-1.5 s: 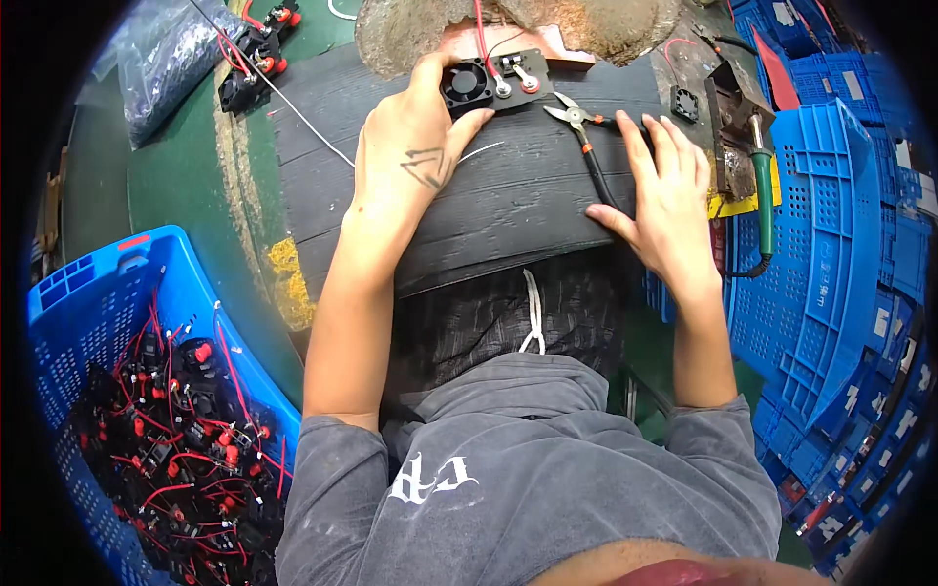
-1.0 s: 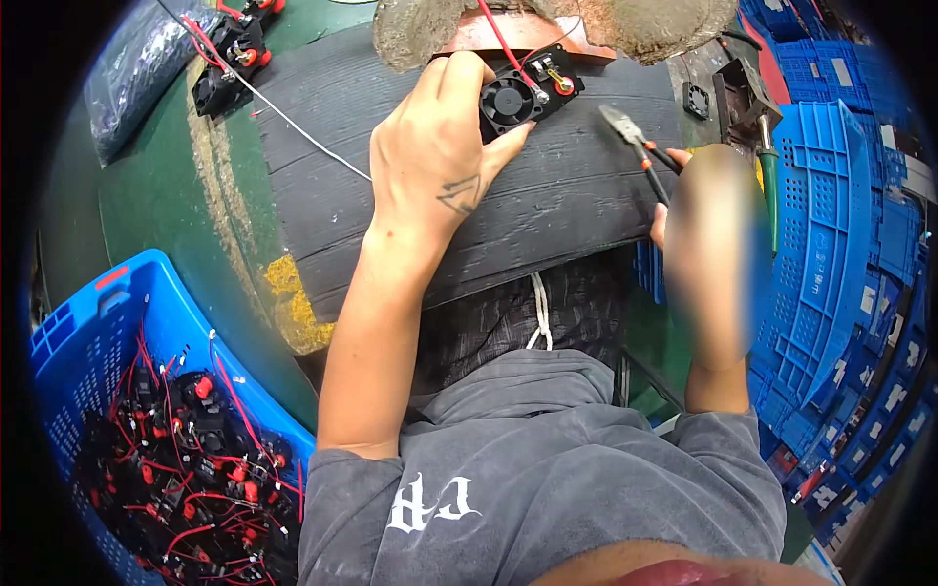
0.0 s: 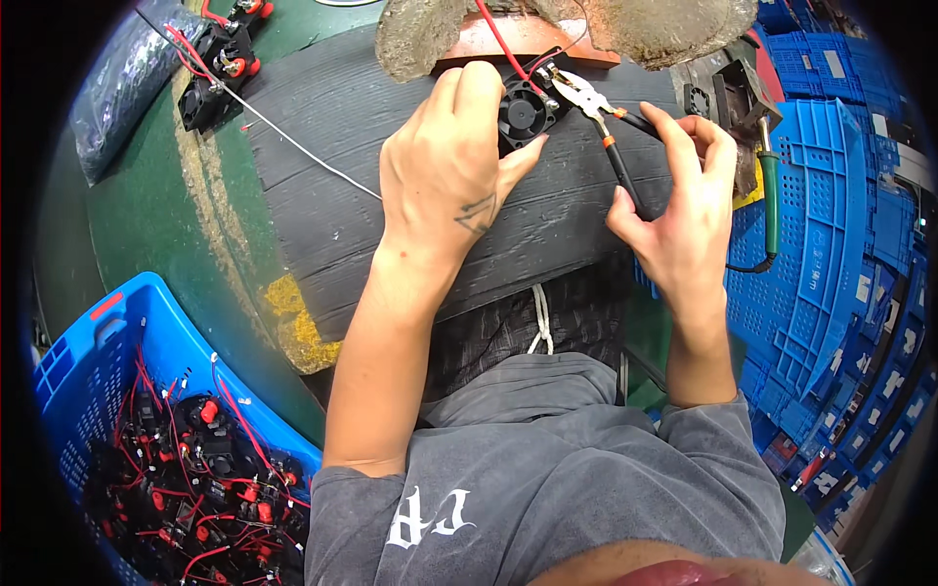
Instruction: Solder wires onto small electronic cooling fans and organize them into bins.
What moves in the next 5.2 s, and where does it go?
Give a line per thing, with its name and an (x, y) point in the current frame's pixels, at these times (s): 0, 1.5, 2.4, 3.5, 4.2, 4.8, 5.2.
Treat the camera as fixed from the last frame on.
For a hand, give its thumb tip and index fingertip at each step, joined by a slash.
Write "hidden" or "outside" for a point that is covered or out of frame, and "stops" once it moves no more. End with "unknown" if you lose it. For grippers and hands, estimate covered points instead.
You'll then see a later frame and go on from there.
black fan assembly with red wires: (533, 100) (538, 104) (528, 84) (505, 79) (511, 71) (518, 77) (524, 79)
black-handled cutting pliers: (608, 119) (623, 110) (639, 170) (608, 165) stops
green-handled soldering iron: (768, 158) (768, 158) (768, 158) (762, 153) (759, 152) (778, 186) (779, 200)
left hand: (531, 140)/(493, 97) (528, 143)/(503, 91) (510, 115)/(491, 61) (467, 108)/(451, 48) (467, 94)/(462, 36) (480, 104)/(461, 46) (469, 137)/(431, 69)
right hand: (626, 190)/(654, 110) (661, 165)/(660, 89) (657, 227)/(666, 160) (773, 209)/(783, 181) (752, 189)/(766, 170) (782, 233)/(784, 205) (792, 256)/(790, 222)

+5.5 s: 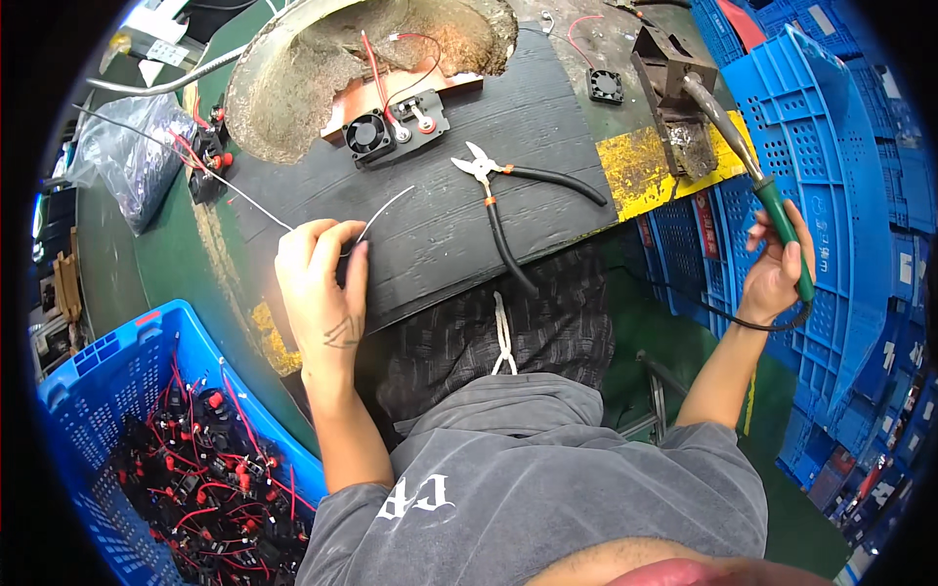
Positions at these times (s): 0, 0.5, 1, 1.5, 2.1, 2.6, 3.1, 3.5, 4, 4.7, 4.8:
green-handled soldering iron: (753, 170) (749, 202) (629, 149) (591, 144) (595, 137) (601, 137) (604, 137) (605, 133) stops
silver solder wire: (278, 221) (291, 215) (265, 218) (272, 202) (272, 202) (273, 201) stops
left hand: (365, 246)/(354, 227) (389, 218)/(380, 212) (376, 167)/(366, 167) (391, 164)/(375, 161) (385, 155)/(374, 151) (389, 155)/(378, 148) stops
right hand: (797, 241)/(784, 199) (813, 285)/(783, 235) (753, 226)/(702, 176) (712, 196)/(659, 153) (717, 190)/(662, 148) (724, 188)/(670, 149) (735, 186)/(676, 146) (734, 179)/(675, 139) (726, 171)/(666, 135) (731, 169)/(672, 133) (733, 169)/(674, 133)

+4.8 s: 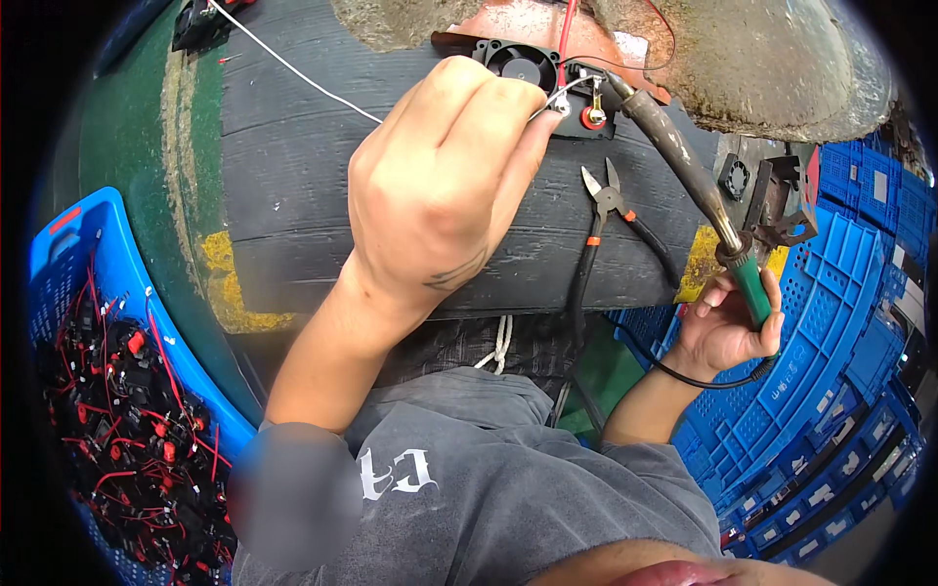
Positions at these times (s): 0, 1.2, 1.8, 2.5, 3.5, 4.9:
green-handled soldering iron: (711, 209) (729, 213) (727, 208) (778, 316) (714, 317) (709, 320)
silver solder wire: (344, 101) (300, 126) (305, 132) (543, 227) (518, 183) (512, 189)
left hand: (533, 112)/(531, 98) (522, 129)/(525, 115) (522, 132)/(524, 118) (535, 141)/(537, 137) (509, 116)/(500, 110) (510, 115)/(500, 108)
right hand: (782, 324)/(762, 263) (805, 344)/(783, 275) (801, 311)/(776, 255) (785, 390)/(783, 354) (707, 379)/(710, 351) (702, 382)/(706, 357)

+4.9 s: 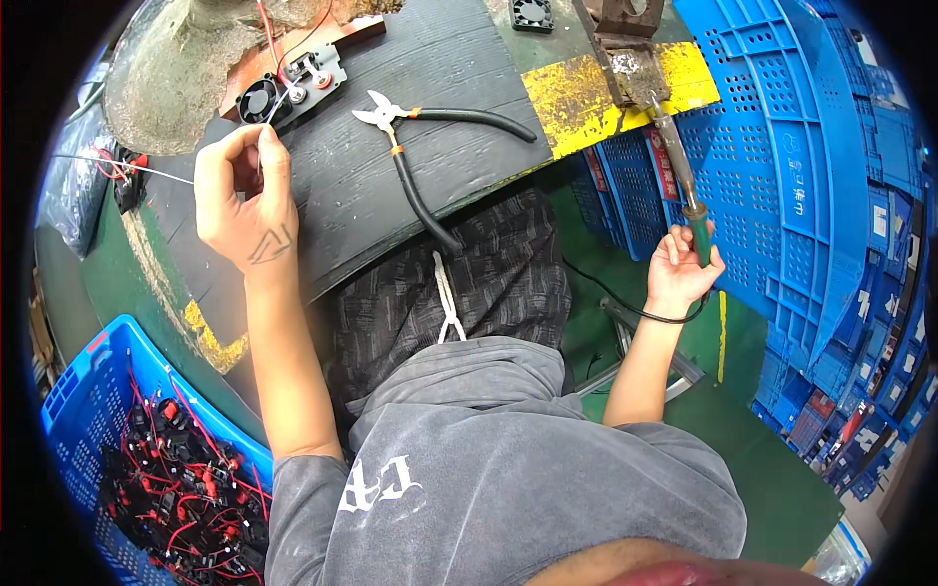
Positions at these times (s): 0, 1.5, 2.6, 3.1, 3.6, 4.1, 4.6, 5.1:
black fan assembly with red wires: (292, 86) (292, 86) (311, 99) (141, 299) (96, 234) (116, 201) (101, 232) (101, 232)
green-handled soldering iron: (684, 179) (725, 192) (666, 150) (669, 140) (679, 141) (686, 141) (680, 104) (661, 87)
silver solder wire: (173, 177) (176, 192) (192, 247) stops
left hand: (272, 128)/(263, 130) (289, 135)/(275, 130) (295, 127)/(268, 89) (157, 342)/(116, 310) (105, 249)/(88, 256) (119, 217)/(102, 213) (147, 316)/(135, 306) (138, 468)/(137, 482)
right hand: (718, 248)/(707, 219) (758, 274)/(745, 237) (730, 234)/(709, 194) (728, 218)/(708, 182) (734, 222)/(714, 185) (742, 226)/(723, 188) (742, 199)/(719, 162) (735, 171)/(711, 138)

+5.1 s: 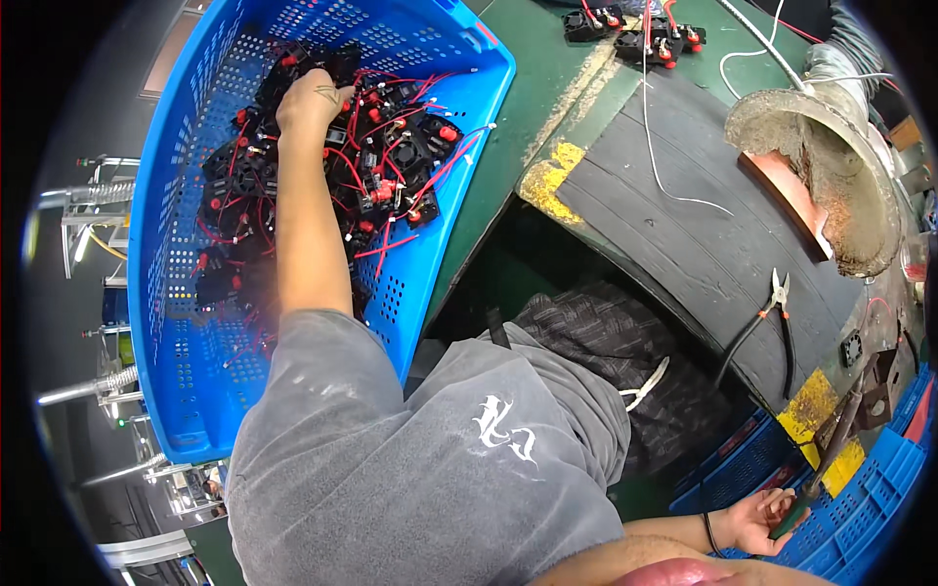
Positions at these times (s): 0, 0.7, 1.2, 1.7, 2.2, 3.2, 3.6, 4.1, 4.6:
green-handled soldering iron: (830, 454) (830, 459) (832, 457) (828, 459) (823, 481) (807, 496) (805, 501) stops
black fan assembly with red wires: hidden hidden (264, 95) (255, 88) (428, 86) (780, 219) (822, 249) (813, 262) (812, 236)
left hand: (348, 92)/(328, 91) (337, 81)/(329, 85) (318, 79)/(271, 76) (252, 85)/(253, 84) (424, 93)/(441, 66) (746, 204)/(783, 199) (810, 239)/(831, 234) (799, 253)/(827, 249) (789, 210)/(825, 202)
right hand: (792, 535)/(808, 506) (794, 536)/(809, 508) (788, 540)/(807, 506) (784, 539)/(804, 508) (778, 559)/(798, 527) (758, 576)/(783, 546) (754, 579)/(778, 551) stops

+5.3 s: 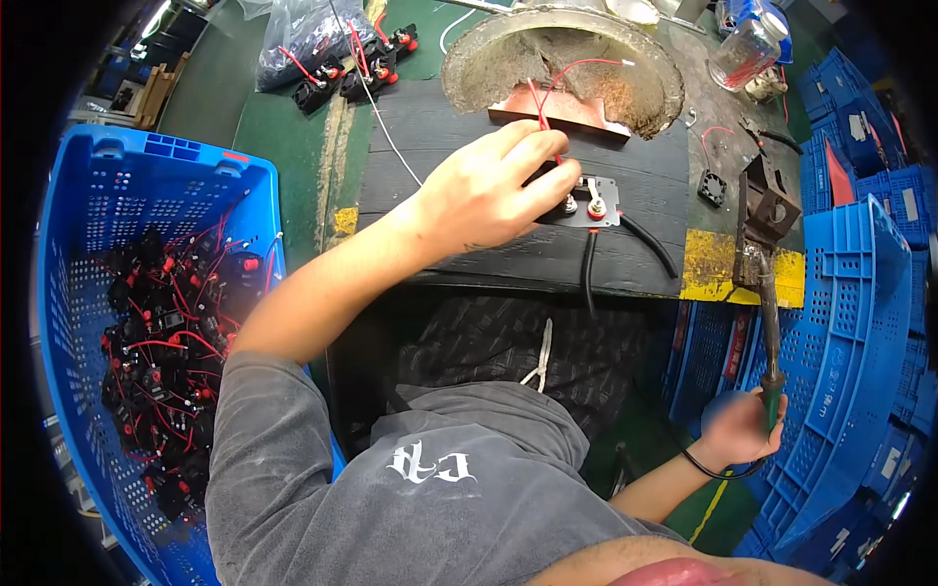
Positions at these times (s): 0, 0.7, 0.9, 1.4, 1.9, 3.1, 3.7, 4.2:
green-handled soldering iron: (771, 337) (772, 340) (773, 337) (774, 335) (773, 334) (769, 320) stops
black fan assembly with red wires: (577, 199) (574, 137) (568, 143) (570, 145) (570, 141) (578, 142) stops
left hand: (543, 208)/(573, 168) (550, 151)/(573, 107) (548, 139)/(571, 109) (552, 170)/(567, 124) (547, 157)/(576, 109) (576, 159)/(579, 117) (554, 149)/(579, 118) (552, 152)/(573, 124)
right hand: (781, 427)/(782, 394) (781, 427)/(784, 392) (784, 427)/(784, 393) (785, 425)/(785, 387) (787, 422)/(786, 384) (788, 412)/(785, 374) stops

